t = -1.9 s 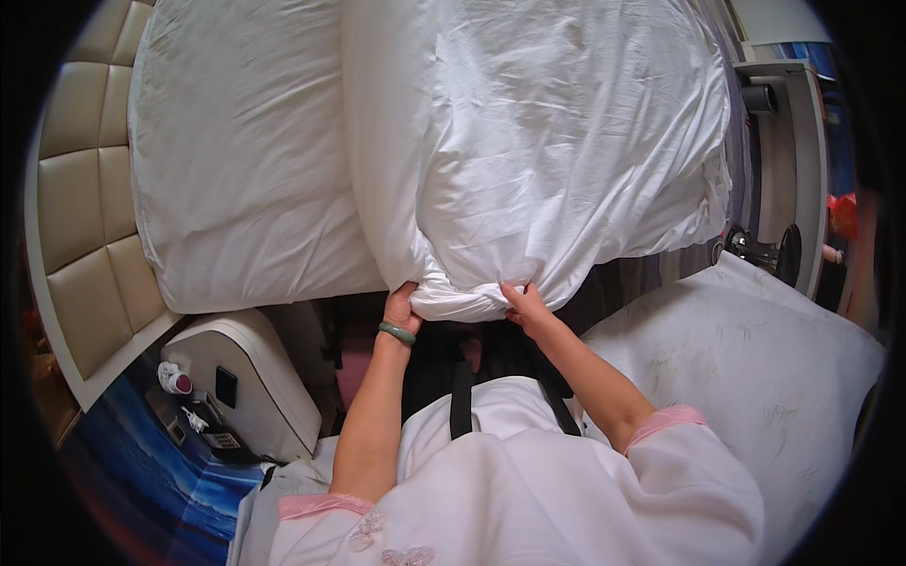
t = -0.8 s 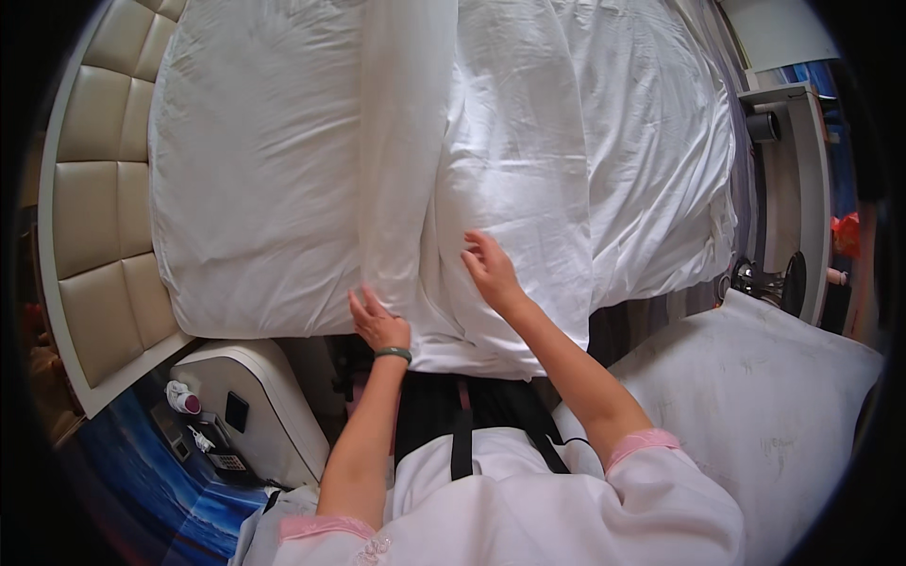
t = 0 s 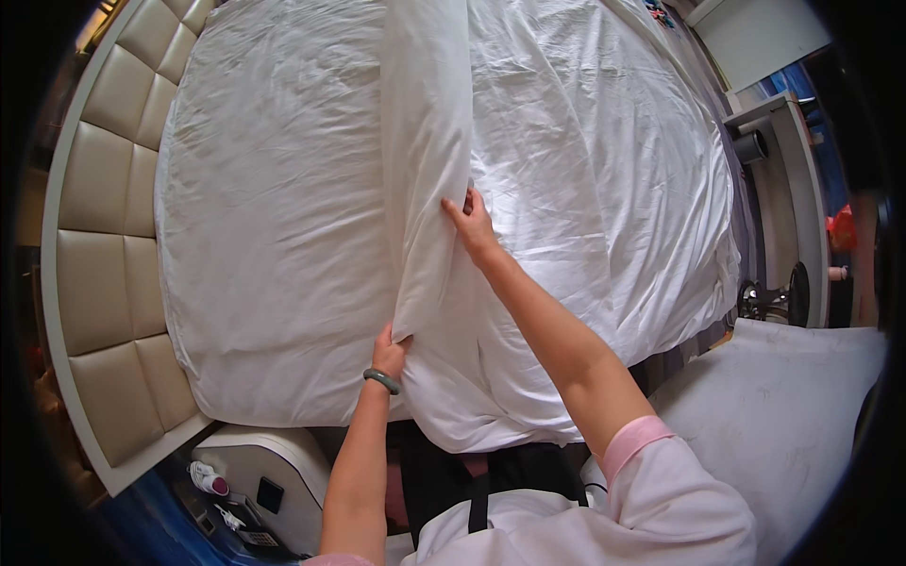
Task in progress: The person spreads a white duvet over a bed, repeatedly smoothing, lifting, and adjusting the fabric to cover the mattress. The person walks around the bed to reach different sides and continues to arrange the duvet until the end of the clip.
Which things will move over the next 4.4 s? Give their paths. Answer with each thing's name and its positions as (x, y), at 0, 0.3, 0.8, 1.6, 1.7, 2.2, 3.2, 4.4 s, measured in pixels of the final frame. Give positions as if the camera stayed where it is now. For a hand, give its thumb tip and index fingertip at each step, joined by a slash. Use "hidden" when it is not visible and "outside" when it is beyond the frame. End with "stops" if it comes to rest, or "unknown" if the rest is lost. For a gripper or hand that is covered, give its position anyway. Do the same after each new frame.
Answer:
white duvet: (541, 163) (498, 158) (478, 172) (525, 247) (519, 248) (521, 243) (517, 247) (502, 223)
left hand: (407, 338)/(405, 318) (385, 347)/(386, 332) (379, 354)/(365, 344) (389, 409)/(384, 398) (386, 408)/(382, 399) (382, 403)/(375, 399) (353, 407)/(346, 401) (424, 355)/(405, 329)
right hand: (443, 199)/(456, 185) (366, 185)/(397, 154) (327, 289)/(333, 257) (447, 446)/(461, 424) (454, 443)/(462, 420) (545, 344)/(569, 317) (556, 343)/(577, 320) (429, 394)/(444, 375)

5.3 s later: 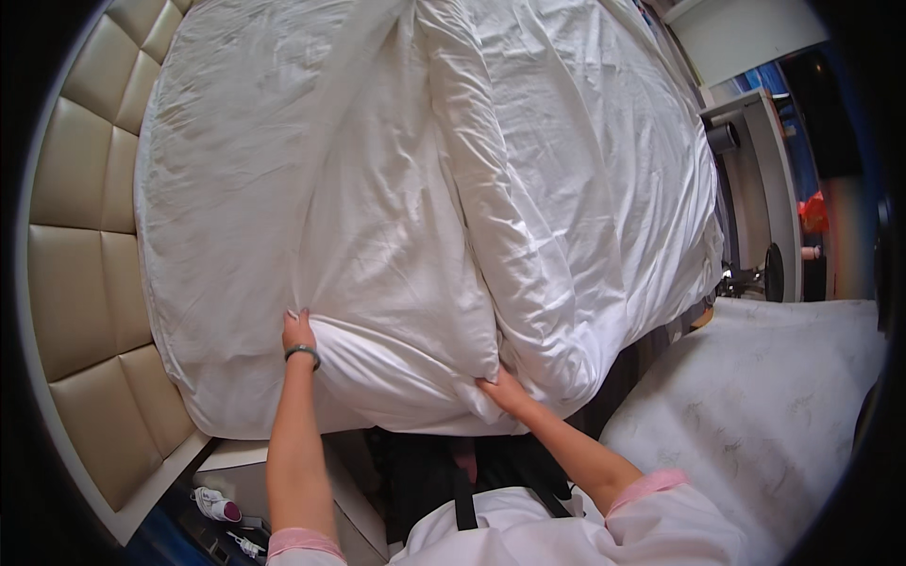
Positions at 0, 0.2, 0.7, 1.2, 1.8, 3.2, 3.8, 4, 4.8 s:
white duvet: (495, 170) (500, 188) (517, 197) (526, 210) (554, 204) (550, 232) (516, 209) (541, 226) (528, 230)
left hand: (306, 308)/(287, 306) (383, 308)/(350, 280) (410, 309)/(404, 292) (383, 312)/(380, 296) (375, 317)/(357, 289) (364, 327)/(378, 327) (287, 310)/(290, 311) (312, 323)/(313, 319) (321, 334)/(337, 332)
right hand: (475, 381)/(480, 366) (439, 398)/(450, 384) (489, 367)/(508, 332) (525, 350)/(535, 334) (586, 346)/(601, 352) (574, 374)/(566, 377) (530, 388)/(550, 363) (509, 383)/(519, 360) (474, 374)/(476, 365)

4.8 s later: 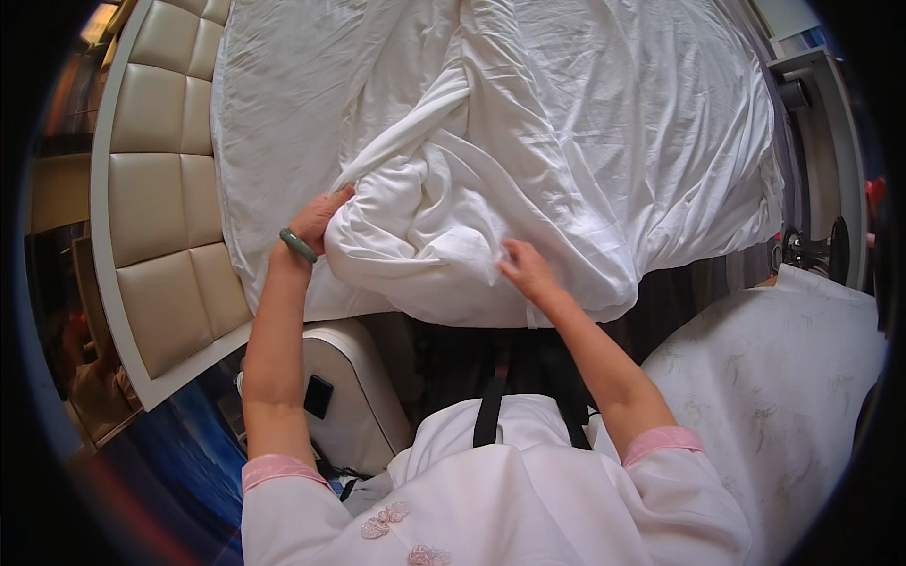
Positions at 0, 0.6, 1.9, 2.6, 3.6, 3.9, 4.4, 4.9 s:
white duvet: (545, 113) (533, 107) (594, 63) (633, 68) (683, 63) (675, 64) (686, 48) (527, 41)
left hand: (351, 187)/(368, 192) (341, 184)/(358, 192) (578, 213)/(556, 189) (571, 219)/(548, 194) (719, 156)/(710, 132) (710, 155)/(701, 135) (732, 186)/(726, 182) (759, 177)/(742, 166)
right hand: (502, 258)/(506, 251) (552, 279)/(557, 278) (580, 277)/(584, 257) (664, 253)/(673, 233) (762, 268)/(759, 265) (775, 264)/(772, 262) (793, 235)/(790, 232) (794, 201)/(790, 201)

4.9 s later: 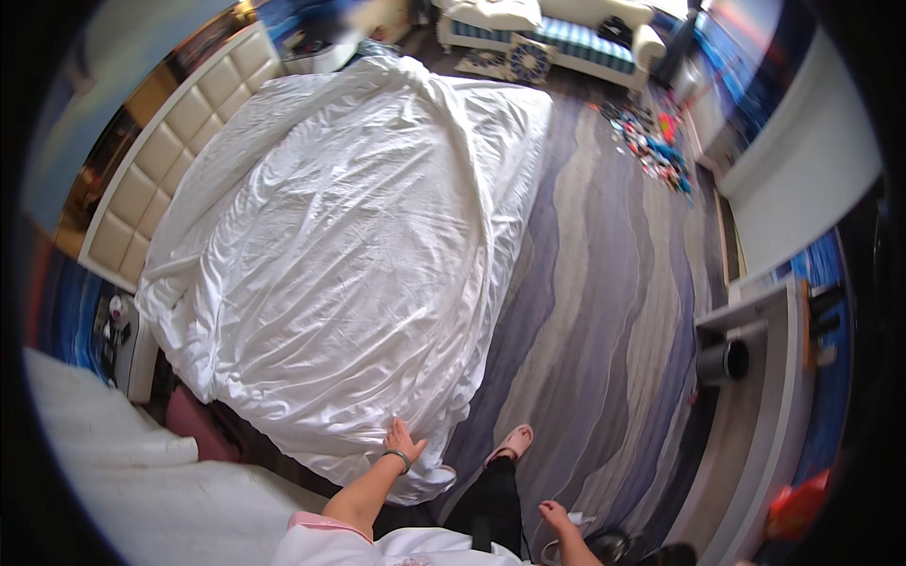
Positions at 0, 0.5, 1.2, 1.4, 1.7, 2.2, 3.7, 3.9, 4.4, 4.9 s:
white duvet: (347, 255) (347, 255) (347, 255) (347, 255) (347, 255) (347, 255) (347, 255) (347, 255) (347, 255) (340, 131)
left hand: (425, 444)/(398, 420) (462, 399)/(434, 389) (472, 319)/(467, 325) (487, 275)/(482, 280) (510, 224)/(506, 230) (532, 193)/(528, 200) (505, 92)/(499, 102) (487, 91)/(482, 100) (405, 84)/(404, 97) (374, 92)/(378, 105)
right hand: (540, 506)/(543, 504) (632, 410)/(631, 408) (637, 324)/(636, 328) (636, 294)/(634, 297) (637, 264)/(636, 269) (636, 176)/(636, 180) (542, 63)/(539, 66) (516, 60)/(513, 64) (447, 61)/(444, 65) (402, 61)/(400, 67)

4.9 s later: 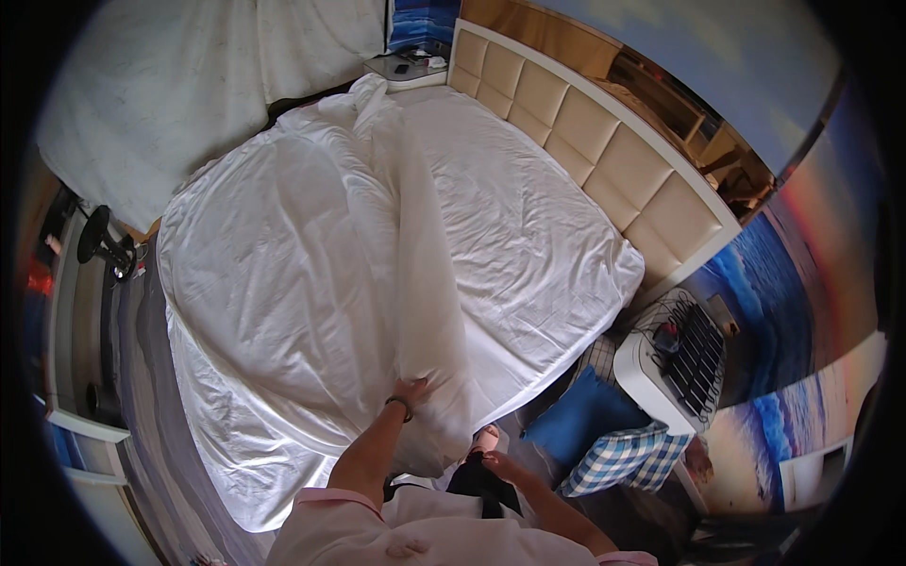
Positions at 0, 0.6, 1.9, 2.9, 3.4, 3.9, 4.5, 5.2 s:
white duvet: (311, 262) (337, 277) (365, 339) (368, 326) (367, 311) (355, 294) (351, 286) (358, 275)
left hand: (427, 378)/(415, 375) (504, 372)/(501, 361) (470, 428)/(448, 440) (471, 374)/(430, 364) (400, 381)/(398, 379) (393, 386)/(368, 379) (370, 376)/(366, 368) (438, 345)/(441, 332)
right hand: (481, 462)/(482, 456) (504, 339)/(504, 326) (513, 351)/(506, 327) (537, 388)/(537, 381) (516, 350)/(523, 330) (519, 344)/(524, 327) (516, 345)/(519, 328) (465, 308)/(470, 306)

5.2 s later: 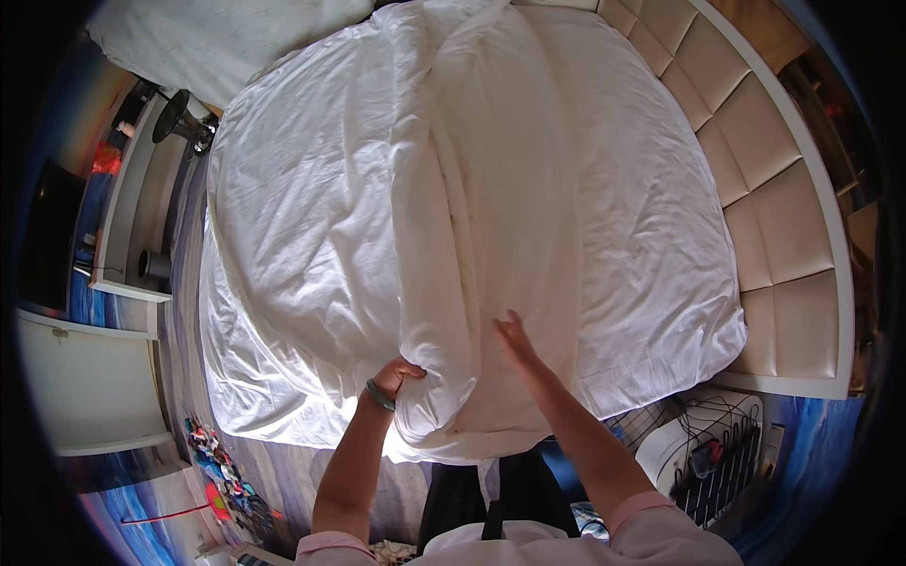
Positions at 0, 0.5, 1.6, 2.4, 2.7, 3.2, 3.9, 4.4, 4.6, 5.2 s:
white duvet: (396, 219) (389, 229) (396, 257) (412, 274) (427, 266) (456, 253) (478, 270) (489, 278) (484, 275) (483, 255)
left hand: (420, 375)/(436, 354) (347, 383)/(360, 368) (370, 382)/(340, 360) (543, 447)/(549, 437) (513, 424)/(510, 407) (485, 437)/(478, 414) (545, 437)/(551, 426) (557, 416)/(549, 407) (537, 442)/(526, 436) (530, 425)/(528, 407)
right hand: (491, 323)/(507, 313) (522, 322)/(523, 332) (587, 300)/(593, 303) (595, 332)/(592, 336) (590, 331)/(587, 332) (685, 333)/(681, 340) (649, 365)/(636, 367) (635, 385)/(639, 385) (627, 392)/(628, 394) (658, 384)/(643, 381)

